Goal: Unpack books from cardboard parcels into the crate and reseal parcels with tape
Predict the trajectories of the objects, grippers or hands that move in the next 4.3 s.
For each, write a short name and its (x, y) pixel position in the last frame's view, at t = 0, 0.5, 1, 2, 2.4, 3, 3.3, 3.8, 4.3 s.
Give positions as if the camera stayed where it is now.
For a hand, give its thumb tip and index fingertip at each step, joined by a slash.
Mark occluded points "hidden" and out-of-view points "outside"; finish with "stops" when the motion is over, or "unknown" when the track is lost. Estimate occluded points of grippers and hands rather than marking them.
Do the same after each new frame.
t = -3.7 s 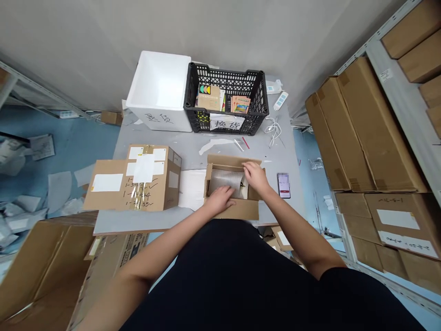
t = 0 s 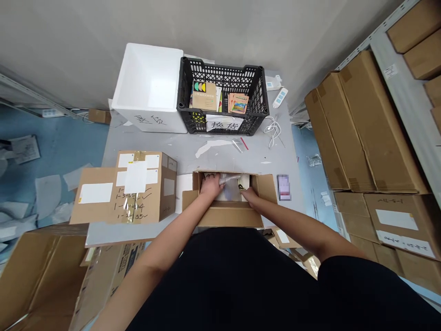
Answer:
open cardboard box: (229, 197) (229, 197) (229, 197) (234, 190) (232, 190) (242, 211) stops
white book with cityscape cover: (238, 187) (240, 190) (235, 186) (249, 183) (281, 182) (275, 182) (254, 199) (251, 214) (250, 216)
left hand: (224, 185)/(218, 177) (225, 184)/(219, 179) (222, 184)/(219, 177) (216, 183)/(217, 185) (218, 182)/(220, 180) (245, 201)/(242, 188) (221, 201)/(220, 185) (216, 211)/(215, 190) (214, 215)/(211, 198)
right hand: (239, 193)/(243, 190) (242, 189)/(240, 188) (238, 185)/(235, 183) (259, 177)/(255, 174) (305, 175)/(299, 170) (302, 203)/(303, 183) (292, 207)/(283, 191) (274, 205)/(264, 190) (280, 204)/(269, 193)

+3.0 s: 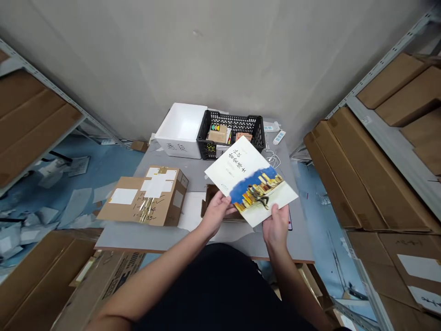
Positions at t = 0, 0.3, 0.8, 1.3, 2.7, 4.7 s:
white book with cityscape cover: (251, 181) (236, 187) (235, 197) (235, 201) (235, 209) (225, 206)
left hand: (231, 198)/(232, 193) (213, 194)/(215, 187) (209, 203)/(212, 192) (208, 208)/(208, 198) (239, 231)/(236, 203) (212, 209)/(226, 207)
right hand: (275, 203)/(280, 192) (267, 206)/(264, 197) (254, 204)/(249, 195) (260, 206)/(254, 200) (234, 211)/(230, 200) (235, 208)/(247, 191)

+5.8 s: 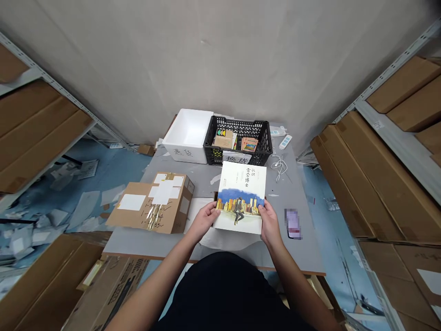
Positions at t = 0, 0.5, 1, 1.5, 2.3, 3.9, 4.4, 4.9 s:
open cardboard box: (216, 197) (216, 197) (216, 197) (216, 197) (247, 210) hidden outside outside
white book with cityscape cover: (240, 198) (234, 173) (227, 129) (227, 138) stops
left hand: (222, 210)/(224, 202) (218, 174)/(219, 170) (213, 131)/(214, 129) (212, 147)/(212, 144) (216, 216)/(213, 209) outside outside outside
right hand: (260, 205)/(258, 195) (249, 174)/(246, 168) (237, 129)/(236, 129) (240, 140)/(238, 138) (265, 223)/(265, 215) unknown

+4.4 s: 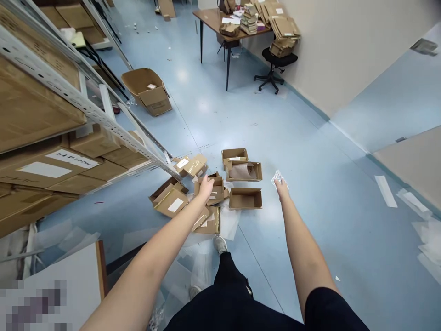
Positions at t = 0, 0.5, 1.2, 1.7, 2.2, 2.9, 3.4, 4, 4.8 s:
left hand: (215, 180)/(208, 174) (189, 239)/(187, 234) outside outside outside unknown
right hand: (274, 182)/(279, 181) (266, 224)/(265, 221) (148, 285)/(156, 268) outside outside unknown

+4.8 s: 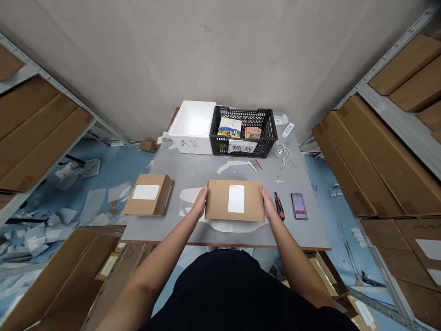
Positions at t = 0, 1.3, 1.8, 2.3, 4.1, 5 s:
taped parcel with labels and handwriting: (235, 200) (234, 196) (237, 196) (236, 204) (224, 196) (234, 202)
left hand: (207, 186)/(212, 187) (210, 179)/(216, 182) (207, 191)/(210, 189) (209, 184)/(215, 186) (204, 199)/(204, 192) (212, 202)/(212, 193)

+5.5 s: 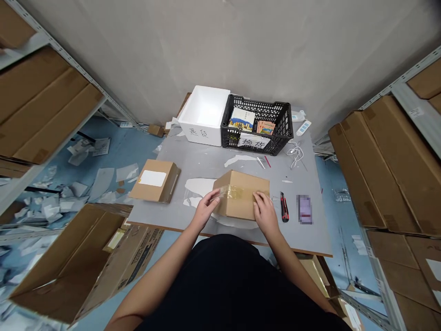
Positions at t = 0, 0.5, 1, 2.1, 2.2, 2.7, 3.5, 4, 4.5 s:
taped parcel with labels and handwriting: (240, 195) (249, 197) (239, 196) (252, 192) (248, 192) (260, 197) (246, 198) stops
red and black utility knife: (284, 207) (284, 207) (284, 207) (284, 207) (284, 207) (284, 205) (285, 202) (285, 203) (274, 196)
left hand: (218, 199)/(219, 191) (223, 200)/(222, 195) (209, 197)/(210, 197) (226, 198)/(227, 189) (223, 196)/(223, 189) (221, 197)/(220, 194) (221, 201)/(218, 199) stops
right hand: (255, 204)/(251, 193) (280, 204)/(272, 200) (260, 203)/(260, 196) (265, 197)/(267, 189) (261, 199)/(262, 191) (291, 203)/(291, 197) (283, 210)/(285, 206) (283, 209)/(285, 209) (274, 205)/(275, 196)

